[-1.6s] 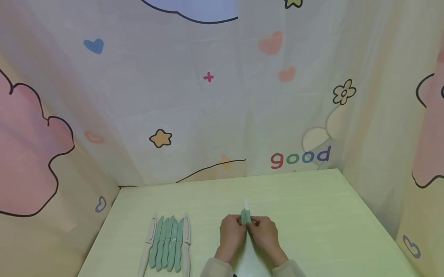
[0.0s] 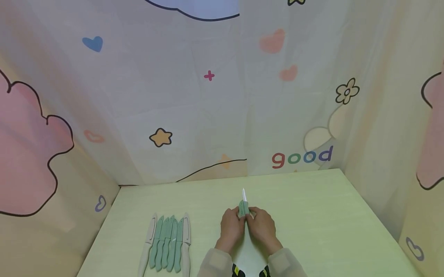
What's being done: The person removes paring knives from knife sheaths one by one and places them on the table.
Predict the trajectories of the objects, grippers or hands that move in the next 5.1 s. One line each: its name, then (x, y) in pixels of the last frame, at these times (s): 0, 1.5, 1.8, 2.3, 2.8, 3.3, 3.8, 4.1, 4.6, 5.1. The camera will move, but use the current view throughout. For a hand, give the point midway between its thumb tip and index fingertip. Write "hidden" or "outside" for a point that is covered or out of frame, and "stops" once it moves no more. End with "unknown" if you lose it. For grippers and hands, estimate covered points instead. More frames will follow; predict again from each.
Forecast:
left hand: (242, 207) (241, 209) (242, 211) (239, 216) (230, 222) (223, 226) (212, 231) (203, 234) (198, 238) (197, 241)
right hand: (247, 207) (249, 207) (249, 210) (244, 216) (235, 220) (230, 223) (219, 229) (215, 231) (204, 236) (200, 238)

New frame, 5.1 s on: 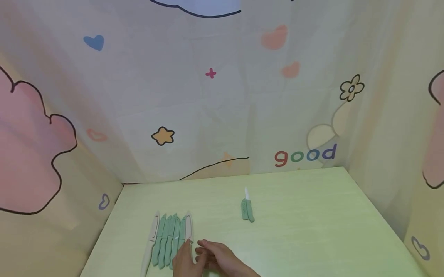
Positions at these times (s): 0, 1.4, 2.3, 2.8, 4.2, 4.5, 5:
white-handled paring knife: (189, 242) (197, 243) (205, 240) (214, 238) (229, 235) (232, 234) (239, 235)
white knife sheath: (189, 226) (194, 227) (201, 221) (210, 219) (227, 215) (230, 214) (237, 214)
left hand: (199, 239) (196, 239) (208, 235) (215, 235) (229, 232) (232, 231) (238, 231)
right hand: (203, 236) (207, 234) (215, 233) (219, 236) (230, 234) (233, 233) (239, 233)

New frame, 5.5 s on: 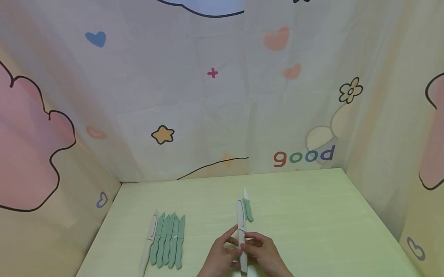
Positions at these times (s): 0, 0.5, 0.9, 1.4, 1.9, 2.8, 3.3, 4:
left hand: (241, 231) (242, 232) (242, 232) (243, 231) (240, 227) (241, 207) stops

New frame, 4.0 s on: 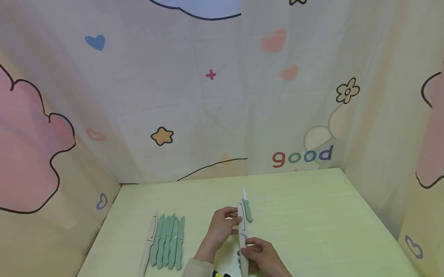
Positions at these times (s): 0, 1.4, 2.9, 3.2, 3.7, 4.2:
white-handled paring knife: (242, 238) (241, 238) (240, 248) (240, 250) stops
white knife sheath: (241, 219) (241, 218) (236, 212) stops
left hand: (242, 209) (240, 209) (236, 204) stops
right hand: (241, 240) (240, 242) (240, 251) (240, 254) (240, 256) (241, 257)

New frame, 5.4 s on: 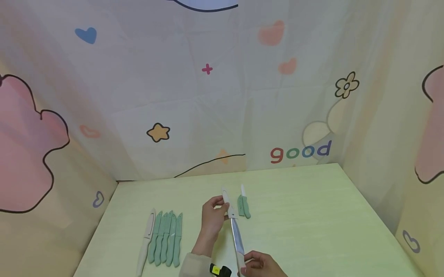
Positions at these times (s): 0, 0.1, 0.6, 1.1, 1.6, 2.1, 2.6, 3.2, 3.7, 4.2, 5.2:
white-handled paring knife: (240, 252) (240, 253) (240, 254) (241, 253) (243, 252) (243, 250) (244, 248) (244, 246) (245, 244) stops
white knife sheath: (228, 204) (228, 203) (224, 200) (222, 201) (225, 205) (228, 211) (230, 214) (232, 217) (232, 221) (233, 225) (236, 230)
left hand: (229, 196) (228, 196) (224, 193) (223, 194) (226, 197) (229, 203) (231, 206) (233, 208) (233, 211) (234, 215) (236, 220)
right hand: (240, 258) (240, 258) (241, 259) (242, 259) (242, 257) (243, 255) (244, 253) (244, 250) (244, 248) stops

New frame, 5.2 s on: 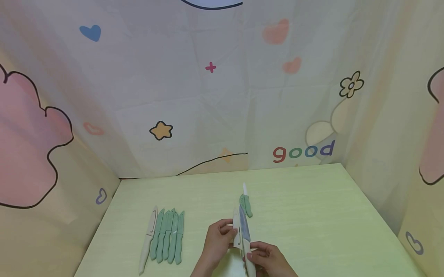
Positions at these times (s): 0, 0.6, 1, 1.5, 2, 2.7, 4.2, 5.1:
white-handled paring knife: (246, 240) (246, 237) (244, 234) (242, 229) (239, 224) (237, 219) (230, 212) (229, 210)
white knife sheath: (237, 229) (237, 231) (236, 231) (234, 229) (230, 225) (227, 216) (223, 206) (222, 204)
left hand: (238, 218) (238, 220) (237, 221) (234, 217) (232, 217) (228, 213) (224, 203) (223, 207)
right hand: (246, 243) (245, 241) (243, 237) (241, 229) (238, 227) (237, 223) (232, 213) (229, 213)

